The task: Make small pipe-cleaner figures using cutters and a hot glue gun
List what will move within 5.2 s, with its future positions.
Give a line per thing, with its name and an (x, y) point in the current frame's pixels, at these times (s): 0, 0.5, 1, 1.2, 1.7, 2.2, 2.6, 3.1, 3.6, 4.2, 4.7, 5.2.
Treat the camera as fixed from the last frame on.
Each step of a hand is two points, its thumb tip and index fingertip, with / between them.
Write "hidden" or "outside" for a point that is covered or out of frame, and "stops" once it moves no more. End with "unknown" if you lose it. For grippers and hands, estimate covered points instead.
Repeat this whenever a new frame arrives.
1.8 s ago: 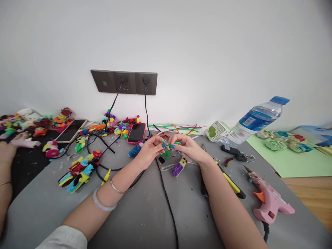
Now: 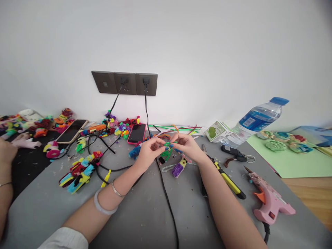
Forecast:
short green pipe cleaner: (169, 145) (168, 145) (169, 146) (167, 143) (165, 142) (164, 142) (166, 145) (168, 153) (168, 154) (170, 146) (167, 145) (167, 146)
left hand: (167, 147)/(165, 146) (166, 147)/(167, 147) (165, 146)/(167, 148) (164, 144)/(164, 143) (164, 142)/(163, 140) (163, 142)/(162, 140) (166, 143)/(161, 139) (172, 158)/(162, 148) (171, 155)/(163, 149) (166, 149)/(166, 147) (163, 147)/(162, 149) (162, 148)/(162, 151)
right hand: (169, 144)/(172, 144) (170, 144)/(173, 146) (170, 143)/(171, 145) (170, 142)/(170, 144) (168, 146)/(168, 145) (167, 145)/(169, 146) (168, 144)/(170, 146) (171, 156)/(171, 154) (169, 152)/(170, 153) (169, 143)/(170, 144) (167, 144)/(167, 144) (167, 144)/(167, 146)

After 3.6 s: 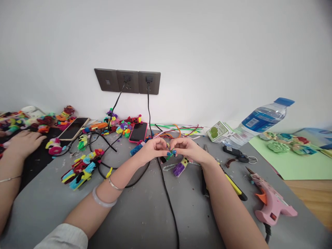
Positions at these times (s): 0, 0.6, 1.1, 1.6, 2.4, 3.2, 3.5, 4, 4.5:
short green pipe cleaner: (170, 153) (171, 145) (169, 144) (169, 145) (168, 152) hidden hidden hidden hidden
short green pipe cleaner: hidden hidden hidden hidden hidden (171, 147) (172, 144) (174, 141) (175, 142)
left hand: (173, 154)/(164, 148) (168, 148)/(168, 146) (165, 146)/(164, 148) (164, 147)/(163, 149) (164, 151)/(166, 153) (165, 151)/(166, 148) (164, 150)/(167, 149) (167, 147)/(168, 146) (167, 148)/(169, 148)
right hand: (171, 151)/(172, 152) (171, 142)/(172, 143) (169, 143)/(169, 143) (169, 143)/(169, 145) (175, 152)/(172, 154) (173, 146)/(172, 147) (172, 144)/(170, 144) (173, 142)/(173, 143) (173, 143)/(173, 145)

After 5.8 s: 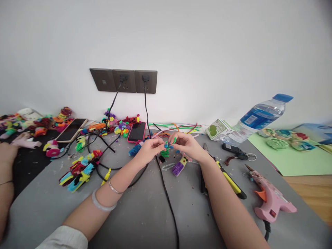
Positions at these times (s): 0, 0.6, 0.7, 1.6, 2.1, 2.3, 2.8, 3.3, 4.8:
short green pipe cleaner: (173, 142) (173, 142) (172, 142) (170, 143) (166, 142) (164, 140) (164, 141) (168, 151) (166, 145)
left hand: (170, 145)/(167, 148) (170, 150)/(169, 149) (168, 149)/(168, 148) (165, 145)/(166, 146) (166, 141)/(165, 140) (164, 139)/(162, 138) (166, 141)/(161, 139) (171, 155)/(158, 151) (161, 146)/(161, 150)
right hand: (170, 145)/(172, 145) (170, 145)/(172, 145) (170, 145)/(172, 145) (170, 142)/(172, 143) (168, 143)/(169, 144) (168, 143)/(169, 145) (168, 144)/(169, 145) (170, 154)/(172, 154) (166, 142)/(169, 145)

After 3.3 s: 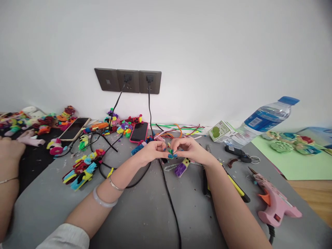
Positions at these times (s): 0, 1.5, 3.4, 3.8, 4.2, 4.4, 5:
pink hot glue gun: (276, 203) (276, 203) hidden (275, 200) (312, 206) (309, 196) (232, 152)
short green pipe cleaner: (171, 151) (169, 145) (167, 143) (169, 145) (167, 143) (167, 144) (169, 146)
left hand: (174, 156)/(161, 151) (164, 147)/(164, 151) (166, 145)/(166, 145) (166, 146)/(167, 146) (165, 145)/(166, 144) (166, 145)/(166, 145) (168, 147)/(168, 146)
right hand: (173, 155)/(175, 154) (169, 142)/(172, 145) (212, 147)/(211, 148) (263, 199)/(282, 223) (289, 208)/(288, 215) (287, 206)/(294, 212) (220, 162)/(208, 160)

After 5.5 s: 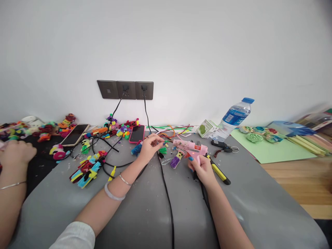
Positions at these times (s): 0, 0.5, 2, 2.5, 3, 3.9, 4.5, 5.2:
pink hot glue gun: (193, 149) (190, 149) (235, 150) (263, 183) (255, 184) stops
right hand: (189, 157)/(189, 165) (187, 157)/(188, 165) (221, 157)/(224, 168) (259, 181)/(261, 190) (256, 186)/(262, 196) (168, 152)/(166, 154) (167, 150)/(166, 152) (164, 153)/(163, 155)

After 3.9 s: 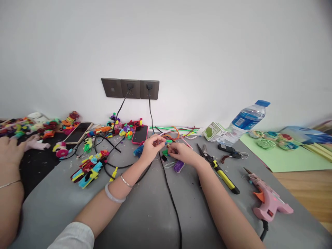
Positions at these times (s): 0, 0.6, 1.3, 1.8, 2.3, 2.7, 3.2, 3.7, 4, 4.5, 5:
short green pipe cleaner: (168, 141) (169, 142) (169, 142) (169, 141) (169, 142) (172, 149) stops
small black pipe-cleaner piece: (164, 158) (164, 158) (165, 158) (168, 155) (174, 143) (177, 141) (175, 141) (174, 146) stops
left hand: (165, 143)/(166, 142) (166, 143)/(166, 142) (166, 143)/(166, 142) (166, 143)/(165, 142) (167, 143)/(166, 143) (171, 149)/(170, 149) stops
right hand: (171, 154)/(170, 156) (170, 152)/(169, 154) (168, 156)/(167, 157) (171, 156)/(169, 156) (174, 144)/(171, 144) (177, 140)/(178, 142) (175, 141)/(176, 143) (173, 144)/(175, 148) (172, 145)/(174, 149) stops

